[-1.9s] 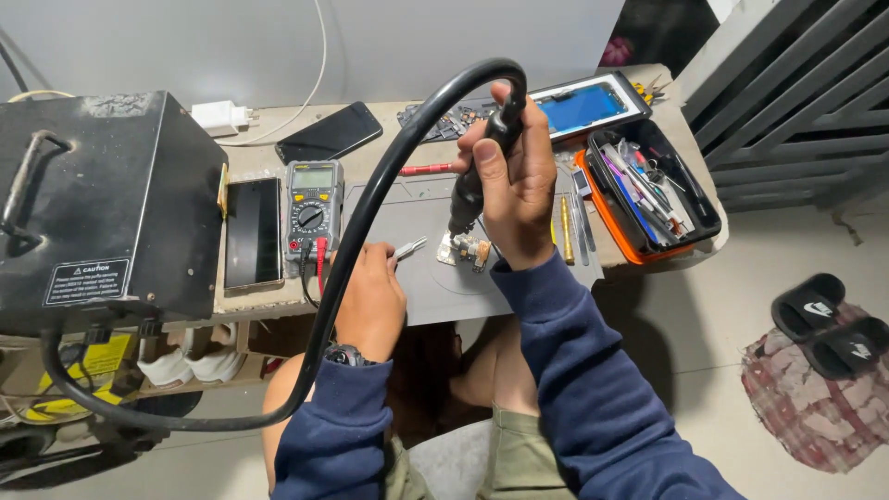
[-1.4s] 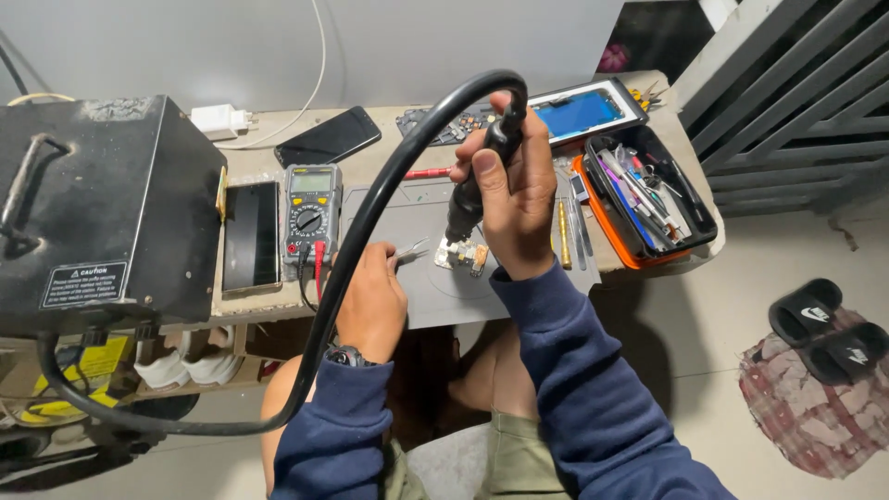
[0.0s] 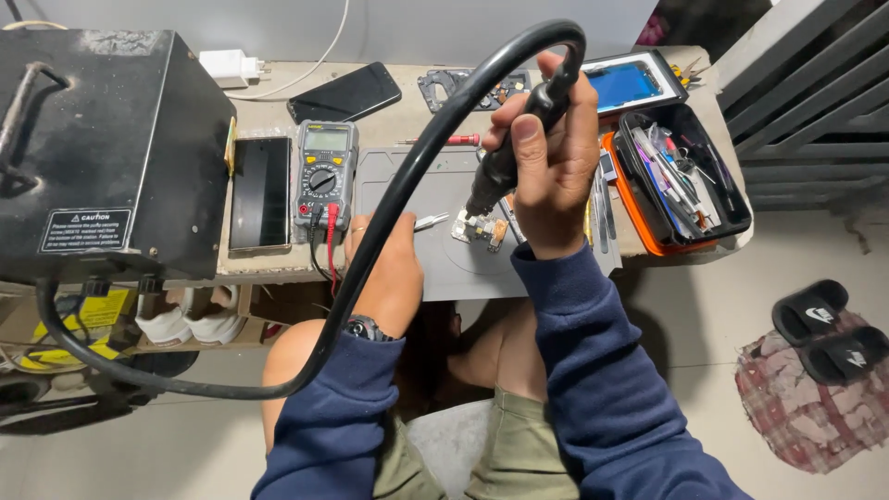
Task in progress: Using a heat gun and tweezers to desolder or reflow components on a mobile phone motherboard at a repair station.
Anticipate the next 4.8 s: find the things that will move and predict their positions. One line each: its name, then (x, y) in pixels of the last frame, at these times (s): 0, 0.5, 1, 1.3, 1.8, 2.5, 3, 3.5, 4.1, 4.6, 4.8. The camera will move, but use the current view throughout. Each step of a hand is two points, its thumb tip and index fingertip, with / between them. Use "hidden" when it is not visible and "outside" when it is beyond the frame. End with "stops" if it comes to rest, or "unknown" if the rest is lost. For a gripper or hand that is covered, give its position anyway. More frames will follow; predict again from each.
left hand: (382, 251)/(407, 238) (409, 247)/(411, 248) (407, 254)/(410, 245) (410, 255)/(414, 244) (405, 257)/(408, 225) (396, 259)/(412, 240) (392, 259)/(407, 236) (391, 261)/(403, 215) (377, 260)/(405, 233) stops

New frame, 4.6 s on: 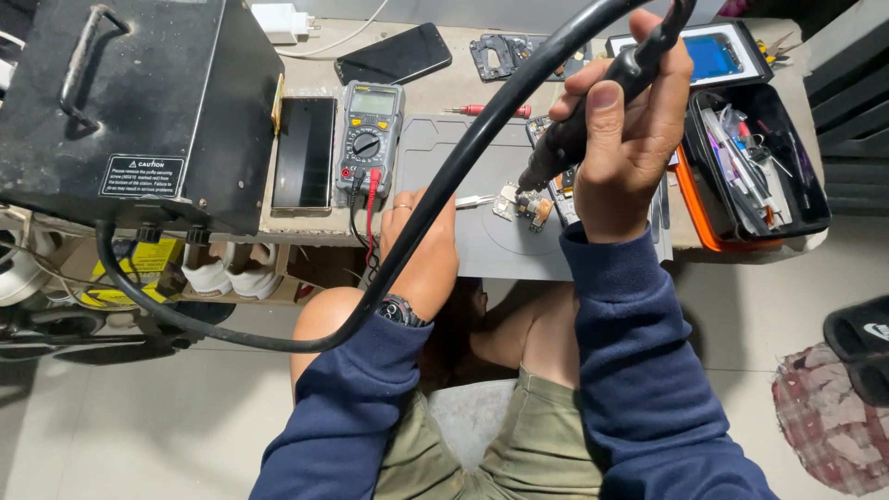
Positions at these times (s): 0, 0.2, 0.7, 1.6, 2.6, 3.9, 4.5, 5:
left hand: (413, 232)/(441, 200) (414, 226)/(442, 206) (411, 231)/(442, 204) (411, 230)/(441, 200) (417, 227)/(445, 207) (424, 208)/(447, 204) (445, 209)/(458, 190) (457, 205)/(459, 198)
right hand: (606, 82)/(637, 25) (605, 79)/(640, 21) (600, 81)/(634, 21) (604, 78)/(638, 19) (595, 77)/(621, 18) stops

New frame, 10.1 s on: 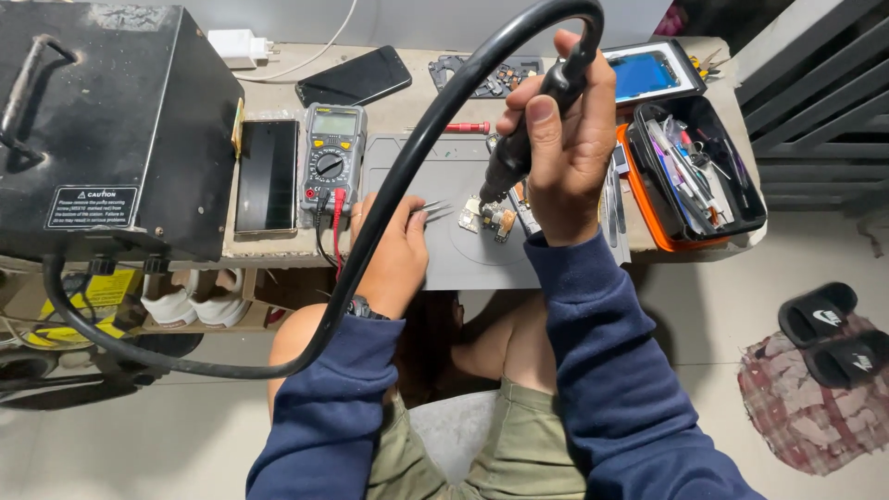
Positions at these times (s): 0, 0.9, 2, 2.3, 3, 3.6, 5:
black hot air gun handpiece: (524, 136) (533, 142) (521, 142) (513, 139) (527, 144) (534, 139) (493, 166)
metal tweezers: (426, 214) (421, 209) (420, 212) (421, 212) (423, 211) (421, 210) (407, 224)
left hand: (418, 215)/(421, 206) (419, 217)/(414, 199) (417, 223)/(412, 208) (418, 224)/(410, 211) (416, 224)/(399, 229) (414, 223)/(411, 210) (411, 377)/(405, 350)
right hand: (541, 98)/(558, 44) (545, 106)/(564, 48) (536, 107)/(557, 49) (529, 103)/(555, 46) (547, 105)/(567, 49) (555, 98)/(578, 46) (502, 126)/(522, 70)

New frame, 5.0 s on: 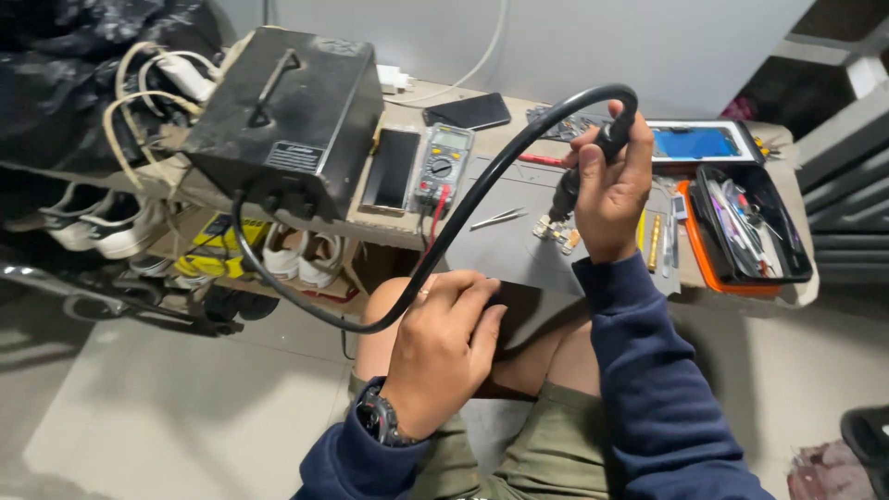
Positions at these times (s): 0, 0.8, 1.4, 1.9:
black hot air gun handpiece: (581, 172) (467, 281) (392, 193) (120, 106)
left hand: (496, 306)/(496, 284) (401, 344)/(391, 272) (330, 321)/(338, 280) (154, 208)/(172, 234)
right hand: (594, 143)/(615, 108) (441, 310)/(428, 271) (361, 331)/(350, 328) (429, 328)/(425, 314)

